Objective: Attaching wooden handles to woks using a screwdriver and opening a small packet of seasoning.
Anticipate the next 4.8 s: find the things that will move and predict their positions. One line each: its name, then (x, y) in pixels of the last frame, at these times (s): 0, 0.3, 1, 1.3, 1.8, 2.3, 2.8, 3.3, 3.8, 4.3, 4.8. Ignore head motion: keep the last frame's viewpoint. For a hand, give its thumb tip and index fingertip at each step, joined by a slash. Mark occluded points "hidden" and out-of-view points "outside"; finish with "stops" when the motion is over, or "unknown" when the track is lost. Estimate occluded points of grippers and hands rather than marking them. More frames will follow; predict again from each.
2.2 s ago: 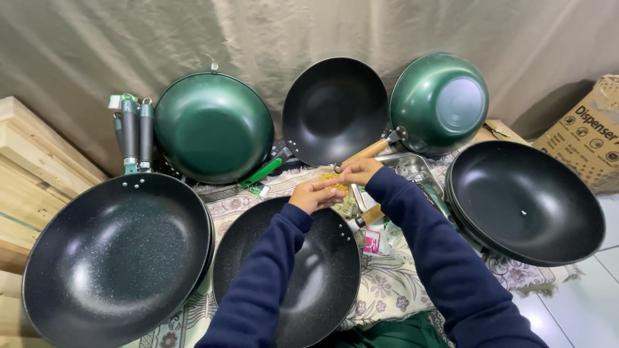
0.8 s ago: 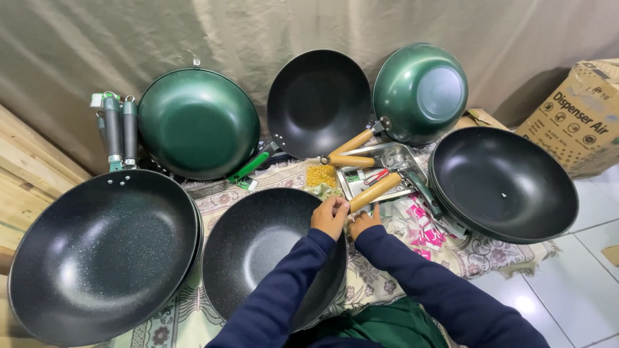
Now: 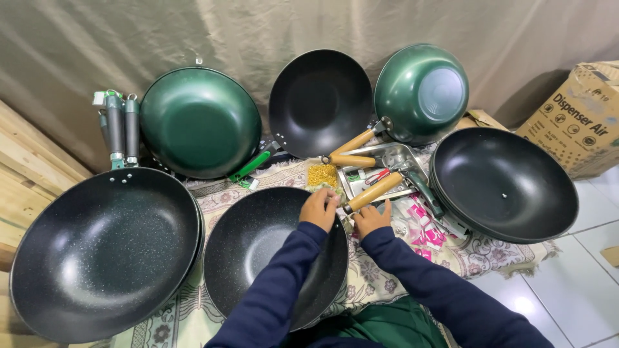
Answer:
small pink and white packet: hidden hidden (299, 194) (295, 194) (288, 192) (280, 193) (291, 199) (298, 210) (304, 214) stops
left hand: (337, 198)/(335, 200) (323, 197)/(317, 198) (299, 200)/(292, 195) (295, 198)/(291, 198) (289, 197)/(283, 198) (284, 199)/(280, 201) (291, 205)/(286, 210) (299, 217)/(294, 204) (297, 217)/(298, 207) stops
right hand: (356, 218)/(356, 219) (363, 216)/(361, 216) (309, 201)/(311, 195) (307, 205)/(306, 191) (296, 213)/(295, 212) (306, 201)/(306, 198) (315, 196)/(319, 197) (303, 207)/(305, 198) (306, 201)/(307, 198) stops

